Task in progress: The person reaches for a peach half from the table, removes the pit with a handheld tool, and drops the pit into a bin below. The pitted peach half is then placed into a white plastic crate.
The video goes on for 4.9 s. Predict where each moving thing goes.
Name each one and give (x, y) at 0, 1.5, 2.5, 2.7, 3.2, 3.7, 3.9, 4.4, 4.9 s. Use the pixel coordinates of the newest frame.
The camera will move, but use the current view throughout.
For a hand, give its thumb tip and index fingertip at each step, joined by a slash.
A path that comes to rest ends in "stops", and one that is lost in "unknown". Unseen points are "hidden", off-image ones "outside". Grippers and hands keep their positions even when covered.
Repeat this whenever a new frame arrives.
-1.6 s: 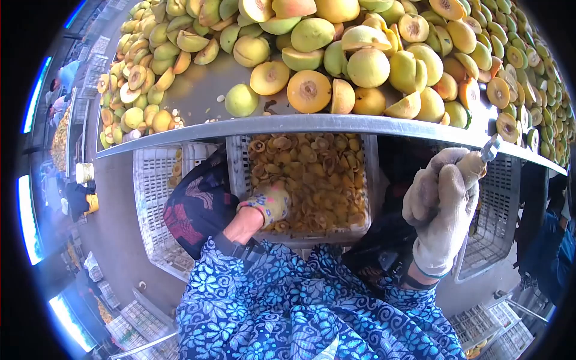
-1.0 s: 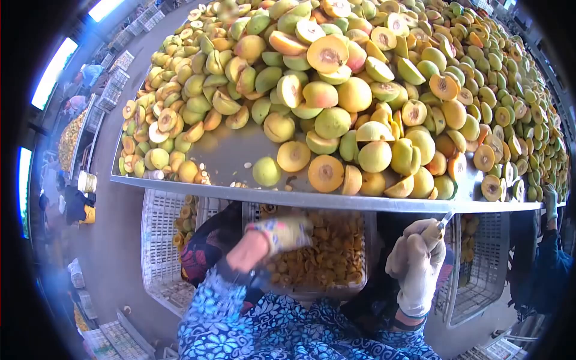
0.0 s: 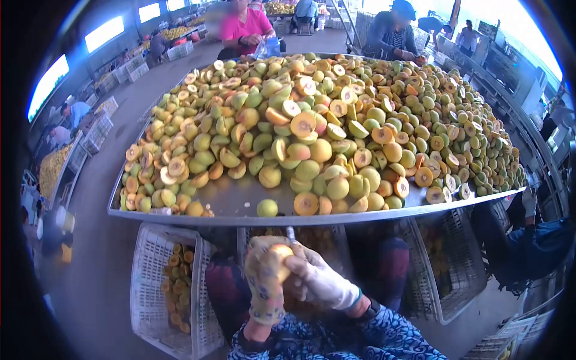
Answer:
metal pitting tool with wooden handle: (292, 239) (288, 267) (295, 285) (291, 295) (301, 282) (287, 274) (271, 276) (268, 288) (272, 289)
orange peach half: (280, 257) (277, 257) (188, 267) hidden hidden hidden hidden hidden hidden
yellow-green peach half: (269, 176) (269, 176) (269, 176) (269, 176) (263, 164) (243, 246) (244, 269) (245, 289) (251, 285)
left hand: (278, 253)/(283, 248) (239, 246)/(277, 239) (187, 252)/(191, 257) (171, 251)/(163, 234) (284, 183)/(278, 163) (208, 230)/(249, 219) (212, 259)/(247, 245) (231, 288)/(247, 266) (250, 280)/(257, 262)
right hand: (289, 261)/(280, 257) (282, 281)/(282, 269) (298, 299)/(304, 294) (293, 306)/(300, 298) (305, 292)/(307, 283) (282, 293)/(291, 285) (268, 298)/(271, 287) (261, 307)/(266, 300) (268, 306)/(268, 302)

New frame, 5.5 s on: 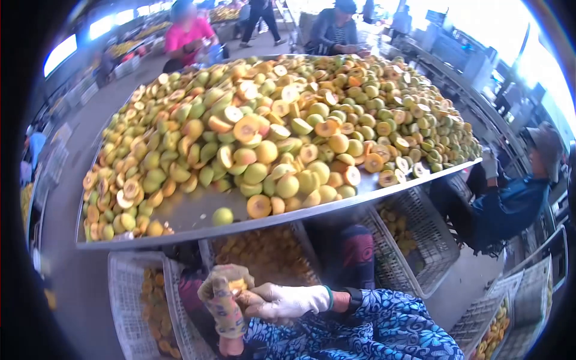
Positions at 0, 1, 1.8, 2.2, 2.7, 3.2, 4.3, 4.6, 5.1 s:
metal pitting tool with wooden handle: (243, 296) (271, 288) (264, 292) (256, 274) (246, 295) (257, 296) (251, 290) (256, 299) (238, 295)
yellow-green peach half: (236, 287) (136, 301) hidden hidden hidden hidden hidden hidden hidden
green-skinned peach half: (222, 217) (222, 217) (224, 202) (218, 255) (225, 291) (242, 290) (245, 278) (239, 280) (230, 283)
left hand: (219, 278)/(241, 280) (124, 284)/(130, 285) (226, 202)/(224, 192) (191, 241)/(215, 231) (203, 282)/(210, 275) (251, 284)/(246, 278) (228, 256)/(250, 271) (257, 275)/(257, 282) (216, 261)/(242, 281)
right hand: (246, 309)/(253, 316) (269, 304)/(270, 294) (270, 301)/(270, 295) (254, 293)/(256, 284) (242, 310)/(244, 296) (256, 306)/(254, 299) (255, 311)/(256, 314) (266, 317)/(263, 316) (242, 308)/(252, 315)

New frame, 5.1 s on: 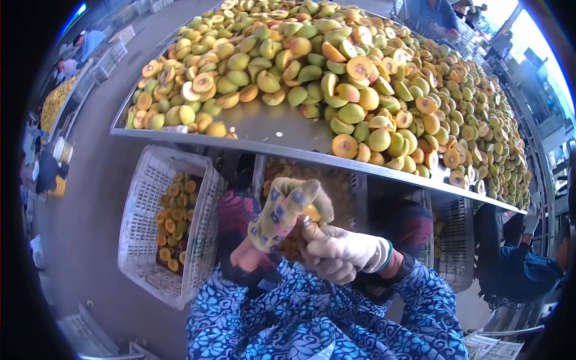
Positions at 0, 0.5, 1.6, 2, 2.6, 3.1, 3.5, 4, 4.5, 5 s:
metal pitting tool with wooden handle: (310, 229) (275, 221) (316, 237) (344, 228) (304, 233) (311, 232) (310, 224) (316, 224) (317, 223) (322, 231)
green-skinned peach half: (310, 213) (275, 201) hidden hidden hidden hidden hidden hidden hidden hidden
orange peach half: (345, 146) (345, 146) (344, 146) (282, 131) (294, 222) (310, 222) (311, 211) hidden hidden hidden
left hand: (313, 182)/(324, 215) (268, 163)/(286, 188) (346, 147)/(335, 136) (279, 119)/(286, 113) (260, 199)/(292, 198) (287, 204)/(305, 198) (290, 189)/(305, 196) (311, 184)/(314, 189) (316, 177)/(323, 194) (330, 179)/(336, 187)
right hand: (309, 246)/(314, 257) (281, 241)/(294, 254) (321, 253)/(330, 243) (339, 243)/(343, 238) (295, 251)/(306, 239) (308, 247)/(308, 239) (307, 239)/(304, 235) (307, 242)/(297, 241) (308, 245)/(299, 237) (311, 242)/(317, 255)

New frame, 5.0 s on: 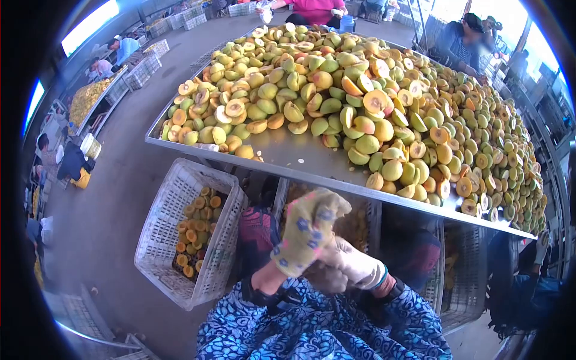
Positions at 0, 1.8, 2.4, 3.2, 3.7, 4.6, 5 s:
metal pitting tool with wooden handle: (328, 245) (324, 258) (403, 86) (334, 99) (338, 186) (343, 231) (368, 227)
yellow peach half: hidden hidden hidden (321, 191) (321, 191) (327, 212) (330, 222)
left hand: (335, 199)/(342, 207) (194, 182)/(206, 177) (319, 98)/(315, 81) (296, 144)/(287, 119) (324, 178)/(326, 155) (304, 232)/(303, 229) (328, 214)/(339, 205)
right hand: (316, 253)/(321, 266) (321, 268)/(318, 262) (396, 90)/(399, 91) (336, 111)/(336, 105) (331, 199)/(327, 189) (345, 243)/(353, 237) (359, 242)/(358, 238)

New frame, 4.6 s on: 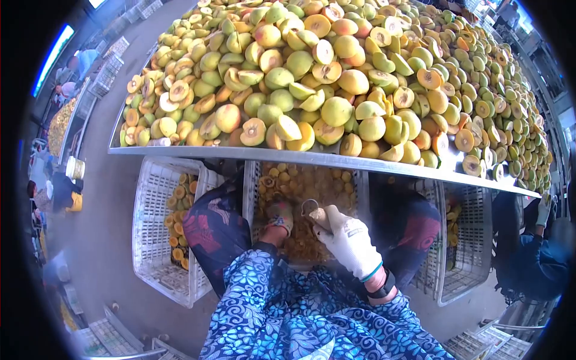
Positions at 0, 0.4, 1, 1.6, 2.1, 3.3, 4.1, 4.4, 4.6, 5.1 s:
metal pitting tool with wooden handle: (316, 213) (342, 212) (302, 231) (322, 228) (307, 235) (311, 232) (322, 225) (316, 229) (296, 246) (279, 256)
yellow peach half: (292, 194) (296, 208) (286, 234) (304, 258) (274, 246) (264, 230) (273, 218) (269, 216) (275, 237) (265, 250)
left hand: (286, 204)/(284, 201) (284, 207)/(304, 186) (270, 228)/(283, 223) (328, 261)/(318, 241) (264, 245)/(280, 224) (231, 209)/(265, 208) (243, 192)/(274, 195) (229, 190)/(273, 193) (240, 213)/(276, 214) (230, 234)/(266, 235)
right hand: (320, 227)/(329, 219) (332, 233)/(332, 226) (290, 256)/(288, 232) (320, 253)/(302, 245) (304, 257)/(300, 247) (308, 250)/(312, 238) (319, 248)/(317, 226) (308, 250)/(317, 241) (286, 266)/(300, 254) (273, 271)/(283, 259)

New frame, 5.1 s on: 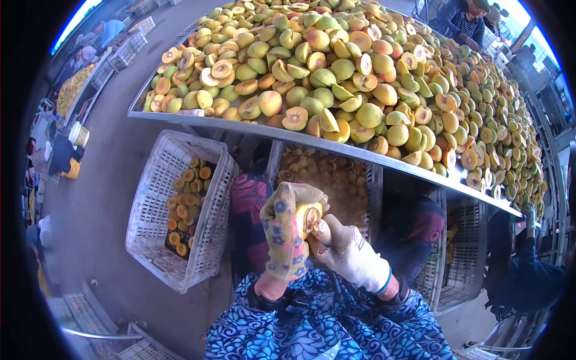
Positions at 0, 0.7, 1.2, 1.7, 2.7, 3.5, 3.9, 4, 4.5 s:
metal pitting tool with wooden handle: (318, 228) (313, 232) (298, 228) (328, 220) (343, 207) (303, 236) (315, 224) (311, 235) (310, 236)
yellow-green peach half: (328, 121) (328, 121) (328, 121) (328, 121) (294, 160) (295, 223) (300, 211) (300, 224) (308, 222)
left hand: (289, 190)/(317, 199) (300, 197)/(319, 204) (313, 191)/(312, 204) (169, 154)/(174, 151) (268, 127)/(292, 129) (267, 198)/(304, 202) (289, 204)/(308, 190) (295, 210)/(313, 197) (299, 199)/(321, 210)
right hand: (311, 242)/(320, 232) (308, 249)/(305, 239) (299, 244)/(307, 248) (321, 231)/(329, 222) (337, 226)/(344, 220) (302, 248)/(308, 232) (310, 236)/(313, 234) (307, 243)/(308, 241) (309, 254)/(303, 247)

